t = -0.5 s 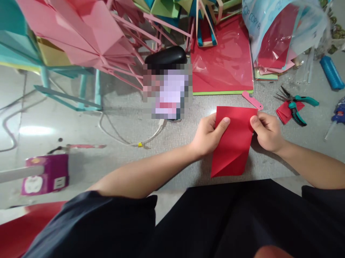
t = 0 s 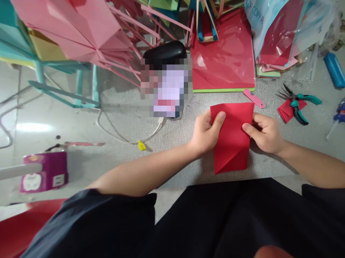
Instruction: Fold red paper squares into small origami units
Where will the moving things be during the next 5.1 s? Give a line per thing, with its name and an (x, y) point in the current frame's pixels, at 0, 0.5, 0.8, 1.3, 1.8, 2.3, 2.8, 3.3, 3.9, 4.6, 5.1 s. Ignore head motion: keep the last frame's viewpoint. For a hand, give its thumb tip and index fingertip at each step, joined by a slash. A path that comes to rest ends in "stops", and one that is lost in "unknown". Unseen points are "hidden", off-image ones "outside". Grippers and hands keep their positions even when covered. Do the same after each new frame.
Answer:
folded red paper: (232, 137) (237, 143) (239, 140) (238, 136) (239, 139) (239, 139) (238, 140) (238, 140) (239, 164) (233, 117) (231, 125)
left hand: (227, 111)/(225, 118) (236, 134)/(236, 129) (241, 146)/(239, 125) (240, 149)/(247, 121) (240, 153)/(251, 122) (242, 148)/(248, 114) (241, 150)/(245, 111) (239, 152)/(245, 109) (245, 163)/(250, 141) (229, 109)/(227, 108) (225, 108)/(223, 109)
right hand: (241, 122)/(247, 132) (239, 124)/(238, 110) (238, 123)/(234, 104) (239, 142)/(238, 114) (248, 170)/(243, 144) (251, 190)/(245, 163) (248, 163)/(240, 134) (241, 145)/(238, 118) (255, 179)/(247, 173) (236, 109)/(240, 110) (239, 109)/(241, 118)

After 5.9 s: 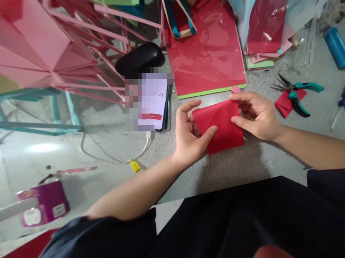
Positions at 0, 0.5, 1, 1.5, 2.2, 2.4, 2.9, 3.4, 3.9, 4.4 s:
folded red paper: (220, 125) (218, 121) (223, 126) (225, 130) (219, 125) (221, 124) (228, 133) (223, 148) (225, 143) (224, 137)
left hand: (221, 127)/(201, 106) (217, 124)/(188, 99) (218, 127)/(206, 111) (221, 131)/(212, 116) (215, 125)/(202, 112) (213, 124)/(201, 117) (224, 138)/(228, 122) (236, 186)/(240, 138) (220, 147)/(227, 128) (214, 138)/(224, 126)
right hand: (229, 121)/(226, 103) (224, 123)/(232, 119) (234, 111)/(237, 107) (237, 107)/(240, 98) (226, 125)/(230, 118) (229, 120)/(231, 117) (233, 122)/(225, 125) (223, 145)/(230, 135) (233, 138)/(237, 139) (229, 134)/(231, 135)

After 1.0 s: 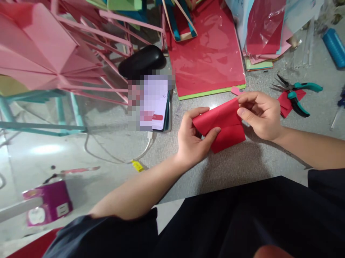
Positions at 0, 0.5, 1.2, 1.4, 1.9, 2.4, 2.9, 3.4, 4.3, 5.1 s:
folded red paper: (223, 125) (225, 130) (219, 124) (221, 124) (227, 133) (223, 147) (225, 142) (224, 137) (230, 145) (231, 155)
left hand: (219, 127)/(206, 111) (222, 131)/(212, 116) (216, 125)/(202, 112) (214, 124)/(201, 117) (224, 137)/(228, 121) (236, 184)/(239, 137) (220, 146)/(227, 127) (214, 137)/(224, 126) (223, 139)/(226, 135) (224, 146)/(223, 147)
right hand: (234, 111)/(237, 107) (237, 107)/(240, 98) (225, 124)/(230, 118) (229, 120)/(231, 116) (232, 122)/(225, 124) (223, 144)/(229, 134) (233, 137)/(237, 138) (229, 134)/(231, 135) (231, 138)/(232, 138) (230, 144)/(229, 146)

